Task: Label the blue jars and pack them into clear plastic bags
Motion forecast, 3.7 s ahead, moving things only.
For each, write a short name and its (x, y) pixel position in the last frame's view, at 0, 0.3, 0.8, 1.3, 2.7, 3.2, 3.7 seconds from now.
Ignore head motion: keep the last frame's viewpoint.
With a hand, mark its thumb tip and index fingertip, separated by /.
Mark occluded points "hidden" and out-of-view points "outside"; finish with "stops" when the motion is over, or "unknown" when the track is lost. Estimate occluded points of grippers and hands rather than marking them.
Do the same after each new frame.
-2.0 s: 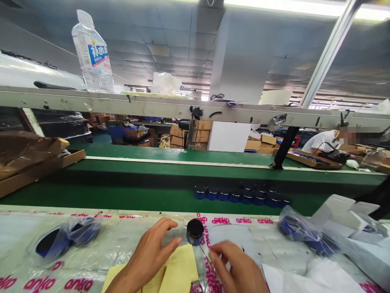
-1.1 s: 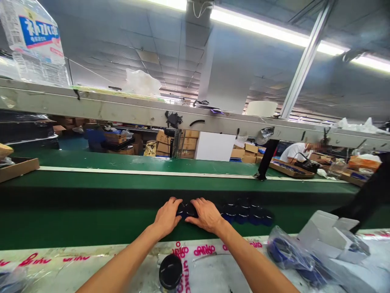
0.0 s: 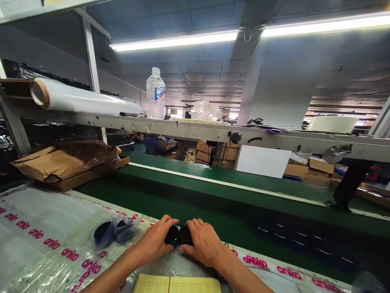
blue jar with black lid: (186, 235) (203, 249) (201, 244) (201, 250) (201, 245) stops
blue jar with black lid: (172, 235) (187, 234) hidden hidden (185, 243) stops
blue jar with black lid: hidden hidden hidden (232, 208) (142, 230) (143, 235) (143, 235)
blue jar in clear plastic bag: (124, 230) (124, 230) (124, 230) (124, 230) (120, 225) (102, 224) (83, 223)
left hand: (166, 246)/(178, 222) (175, 251)/(186, 221) (202, 263)/(207, 232) (207, 269)/(207, 230) (122, 229)/(125, 211) unknown
right hand: (180, 247)/(186, 229) (194, 231)/(198, 211) (249, 227)/(250, 217) (223, 214)/(227, 201) (136, 228)/(156, 209) (250, 217)/(256, 207) (248, 218)/(253, 209)

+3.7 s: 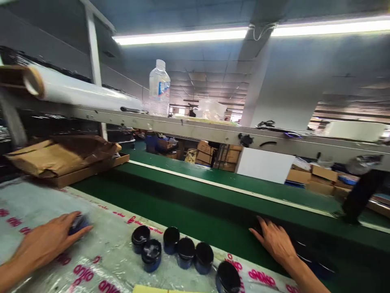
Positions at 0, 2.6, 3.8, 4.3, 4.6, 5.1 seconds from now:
blue jar with black lid: (259, 225) (110, 229) stops
left hand: (87, 221)/(81, 215) (92, 246)/(99, 230) (94, 235)/(100, 236) (93, 238)/(98, 246) (89, 240)/(97, 246) (90, 243)/(97, 245)

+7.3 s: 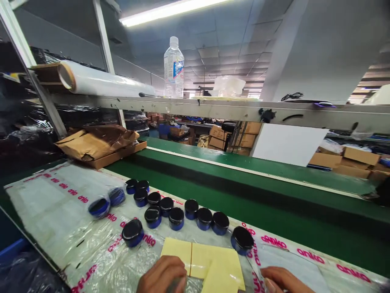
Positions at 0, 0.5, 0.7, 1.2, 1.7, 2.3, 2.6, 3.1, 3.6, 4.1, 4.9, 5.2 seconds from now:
blue jar with black lid: (242, 240) (242, 240) (242, 240) (242, 238) (254, 247) (254, 243) (254, 243) (254, 243) (256, 245) (260, 250) stops
yellow label sheet: (222, 273) (220, 280) (218, 279) (225, 285) (242, 288) (238, 288) (237, 289) (235, 286) hidden hidden hidden hidden

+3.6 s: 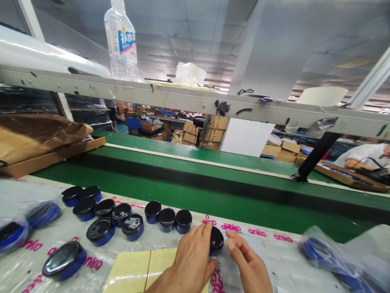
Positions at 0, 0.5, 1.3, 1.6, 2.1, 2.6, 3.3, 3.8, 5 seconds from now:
blue jar with black lid: (215, 240) (219, 244) (219, 246) (219, 246) (220, 246) (219, 245) (220, 245) (220, 243) (221, 233)
blue jar with black lid: (183, 221) (183, 221) (183, 221) (183, 221) (183, 221) (183, 221) (183, 221) (183, 221) (193, 229)
left hand: (210, 261)/(212, 225) (211, 259)/(213, 218) (210, 261)/(216, 221) (210, 262)/(216, 222) (211, 261)/(216, 222) (211, 260)/(216, 223) (209, 260)/(218, 221) (210, 256)/(216, 217) (197, 243)/(192, 215)
right hand: (230, 239)/(225, 245) (229, 241)/(223, 249) (226, 242)/(223, 252) (225, 242)/(223, 251) (225, 240)/(224, 250) (224, 242)/(223, 248) (225, 233)/(221, 238) (243, 228)/(233, 232) unknown

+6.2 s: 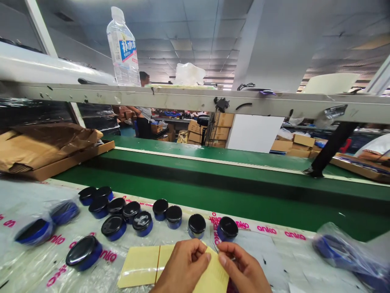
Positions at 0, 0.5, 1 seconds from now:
left hand: (211, 253)/(208, 263) (215, 248)/(211, 266) (204, 253)/(199, 249)
right hand: (221, 252)/(216, 250) (220, 253)/(219, 264) (231, 242)/(228, 246)

